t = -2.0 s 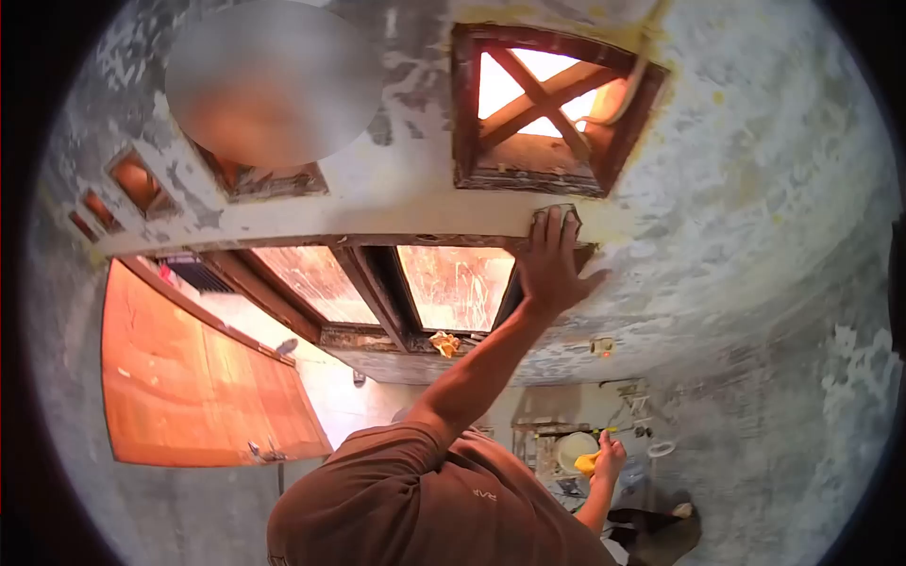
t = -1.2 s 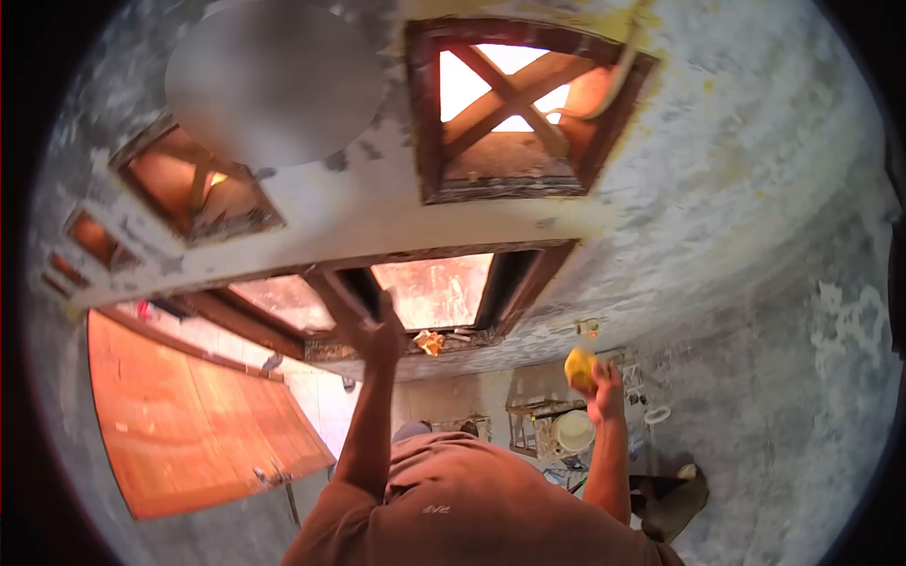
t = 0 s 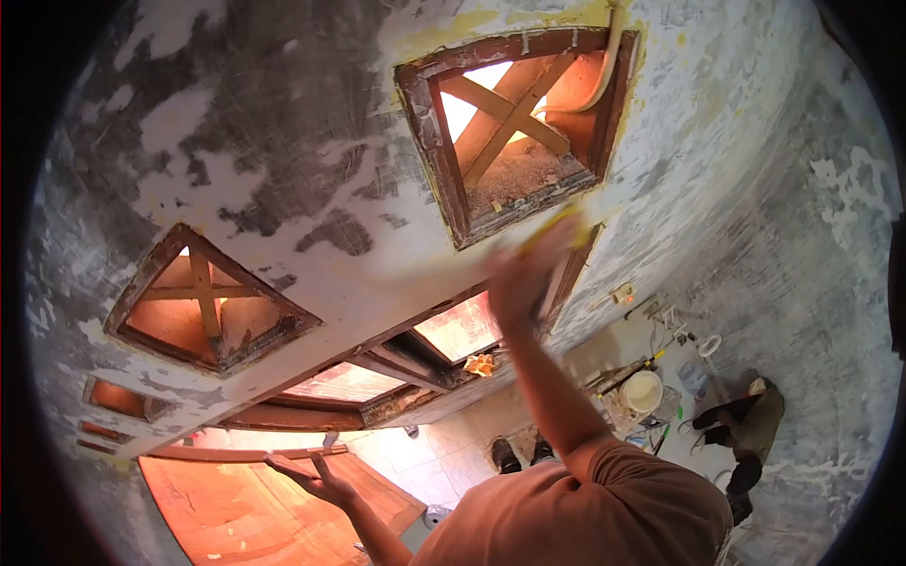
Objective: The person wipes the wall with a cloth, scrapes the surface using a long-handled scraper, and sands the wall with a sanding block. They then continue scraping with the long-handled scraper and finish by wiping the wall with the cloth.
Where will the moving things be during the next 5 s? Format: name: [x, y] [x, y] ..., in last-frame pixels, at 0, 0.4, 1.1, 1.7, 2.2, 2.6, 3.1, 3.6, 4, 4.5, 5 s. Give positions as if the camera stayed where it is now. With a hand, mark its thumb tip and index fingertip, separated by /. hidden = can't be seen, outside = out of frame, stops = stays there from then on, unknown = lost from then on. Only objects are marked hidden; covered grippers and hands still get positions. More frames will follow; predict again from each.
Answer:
yellow cloth: [549, 236] [567, 194] [532, 197] [436, 253] [611, 168] [477, 220] [469, 255] [618, 181] [512, 242] [576, 178] [607, 122]
grey sanding block: [289, 467] [270, 451] [257, 428] [237, 402] [239, 446] [249, 430] [259, 455] [247, 450] [239, 403] [252, 432] [311, 391]
left hand: [310, 452]/[268, 457] [292, 441]/[253, 440] [272, 435]/[244, 417] [268, 409]/[222, 399] [262, 450]/[228, 446] [303, 437]/[236, 427] [294, 459]/[253, 454] [267, 457]/[240, 449] [275, 422]/[233, 414] [285, 433]/[261, 425] [333, 373]/[306, 361]
right hand: [489, 254]/[553, 228] [518, 218]/[588, 196] [502, 226]/[575, 207] [404, 313]/[457, 259] [612, 169]/[660, 183] [477, 267]/[518, 214] [457, 301]/[506, 255] [624, 188]/[655, 190] [509, 264]/[558, 250] [570, 197]/[631, 176] [637, 144]/[653, 116]

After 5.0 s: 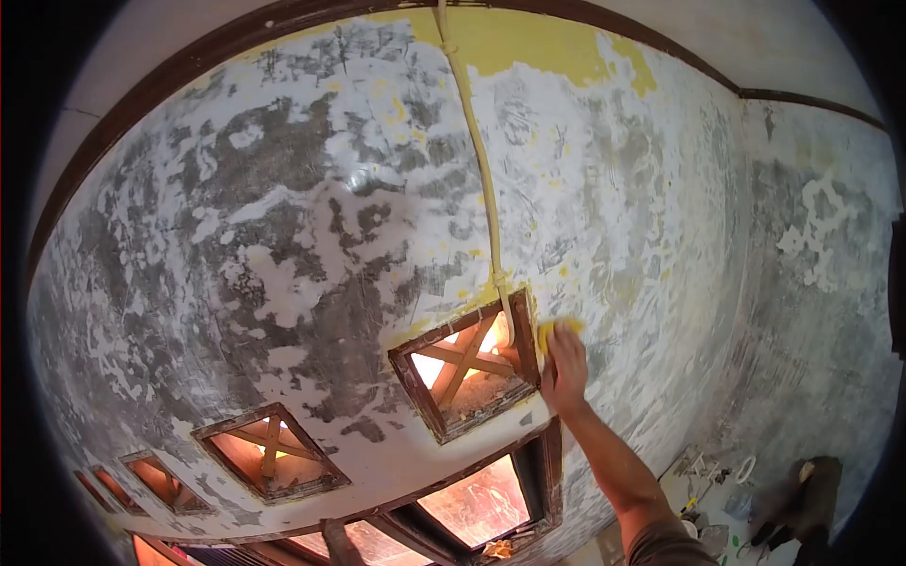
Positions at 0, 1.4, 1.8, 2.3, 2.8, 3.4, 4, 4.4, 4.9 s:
yellow cloth: [555, 334] hidden [594, 565] [653, 554] [686, 544] [686, 544] hidden hidden hidden
grey sanding block: [334, 536] outside [569, 555] outside [655, 553] [665, 538] hidden hidden hidden
black and yellow long-handled scraper: [660, 529] [660, 529] [660, 529] [660, 529] [660, 529] [660, 529] [670, 477] [656, 435] [606, 294]
left hand: [355, 517]/[335, 509] outside [561, 548]/[565, 543] outside outside outside [638, 512]/[631, 499] [664, 469]/[671, 469] [635, 267]/[567, 217]

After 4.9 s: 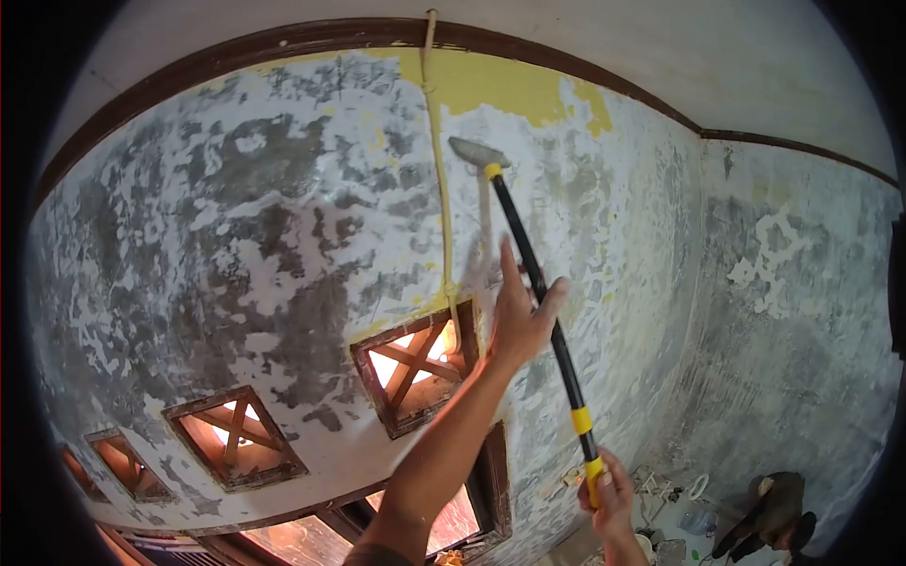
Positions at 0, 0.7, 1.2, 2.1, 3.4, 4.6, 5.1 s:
black and yellow long-handled scraper: [545, 308] [605, 251] [606, 243] [599, 224] [591, 215] [594, 188] [607, 245]
left hand: [563, 282]/[510, 239] [600, 225]/[594, 227] [599, 228]/[593, 227] [586, 208]/[579, 206] [573, 203]/[570, 199] [565, 168]/[561, 164] [582, 224]/[574, 222]
right hand: [604, 474]/[592, 454] [707, 389]/[701, 368] [710, 369]/[699, 362] [691, 386]/[681, 377] [670, 373]/[665, 371] [659, 334]/[657, 340] [671, 387]/[668, 362]

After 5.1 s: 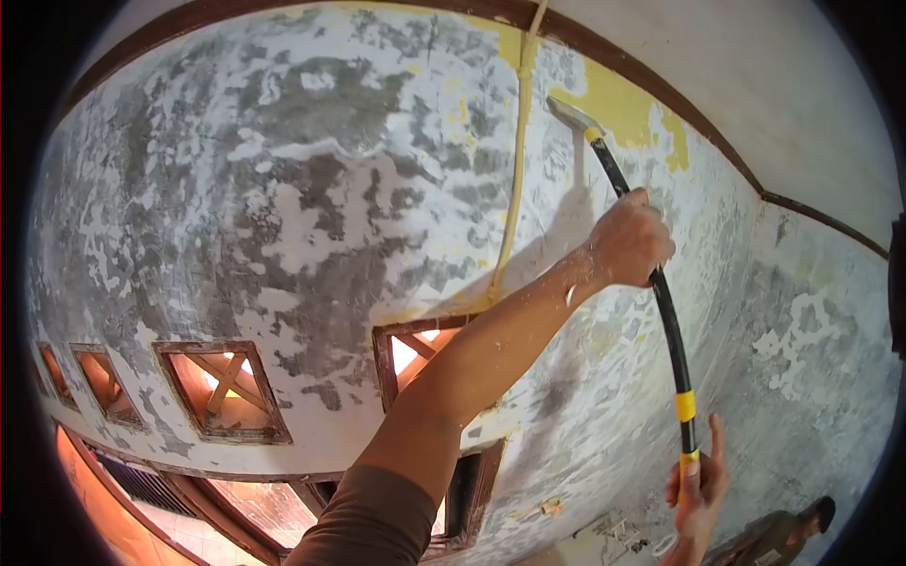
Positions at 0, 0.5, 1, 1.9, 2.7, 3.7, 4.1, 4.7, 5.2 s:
black and yellow long-handled scraper: [661, 287] [669, 270] [667, 284] [626, 313] [671, 263] [686, 275] [687, 256] [697, 256] [687, 301]
left hand: [652, 261]/[645, 257] [660, 240]/[654, 232] [659, 266]/[657, 261] [629, 283]/[620, 282] [664, 232]/[657, 229] [679, 254]/[673, 252] [677, 234]/[675, 229] [683, 234]/[679, 226] [680, 278]/[673, 279]
right hand: [697, 453]/[698, 426] [700, 438]/[708, 406] [705, 461]/[718, 426] [634, 480]/[651, 444] [708, 425]/[710, 395] [711, 412]/[709, 393] [705, 383]/[706, 367] [734, 381]/[733, 365] [721, 431]/[722, 414]

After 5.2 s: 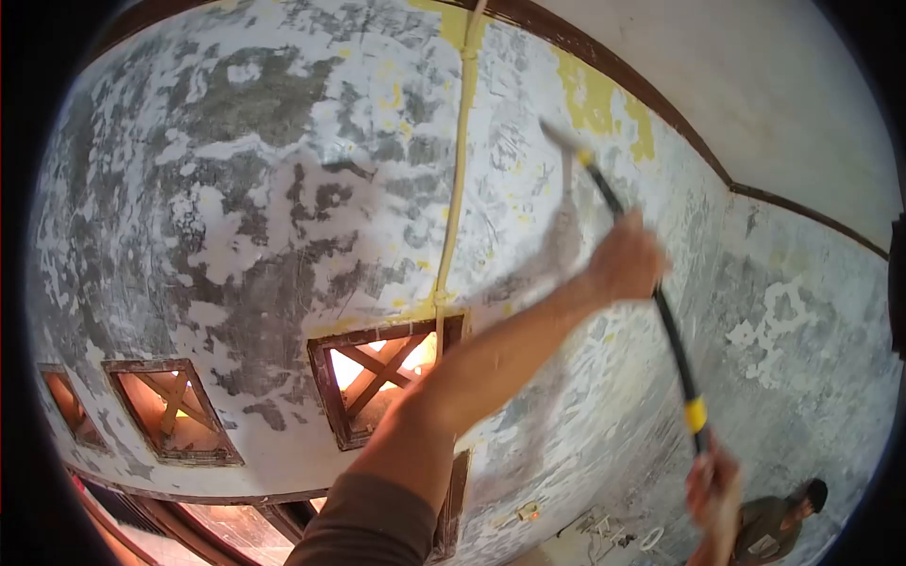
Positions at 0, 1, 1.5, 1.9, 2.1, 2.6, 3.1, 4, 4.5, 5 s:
black and yellow long-handled scraper: [660, 297] [678, 264] [681, 245] [679, 221] [683, 237] [664, 272] [669, 280] [671, 271] [682, 271] [680, 284]
left hand: [650, 273]/[643, 274] [667, 244]/[664, 239] [666, 220]/[659, 214] [664, 199]/[658, 193] [667, 208]/[661, 205] [657, 247]/[653, 247] [663, 261]/[657, 261] [666, 252]/[662, 250] [670, 248]/[668, 245] [671, 267]/[669, 264]
right hand: [706, 439]/[705, 418] [720, 404]/[718, 391] [723, 383]/[721, 367] [720, 357]/[719, 346] [720, 372]/[717, 364] [700, 427]/[699, 398] [704, 423]/[702, 400] [707, 408]/[708, 389] [721, 408]/[722, 388] [716, 421]/[715, 402]

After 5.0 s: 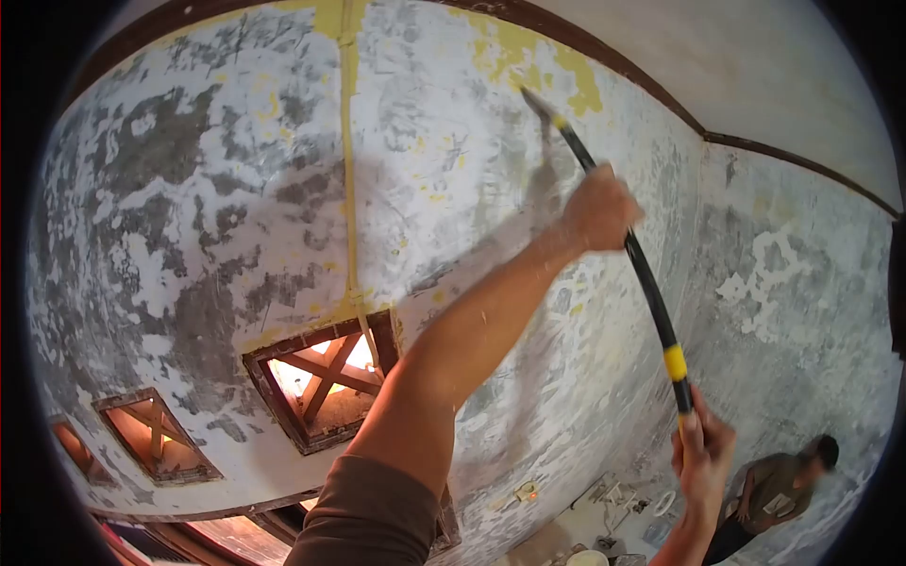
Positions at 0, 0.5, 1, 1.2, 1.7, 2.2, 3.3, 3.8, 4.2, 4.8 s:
black and yellow long-handled scraper: [633, 248] [648, 245] [647, 231] [642, 229] [623, 299] [595, 476] outside outside outside outside
left hand: [624, 228]/[619, 225] [630, 227]/[627, 224] [627, 209]/[631, 205] [623, 204]/[625, 204] [623, 280]/[637, 275] [568, 420]/[545, 370] outside outside outside outside
right hand: [688, 410]/[689, 383] [701, 391]/[702, 368] [699, 381]/[700, 361] [689, 375]/[687, 356] [633, 445]/[647, 428] outside outside outside outside outside

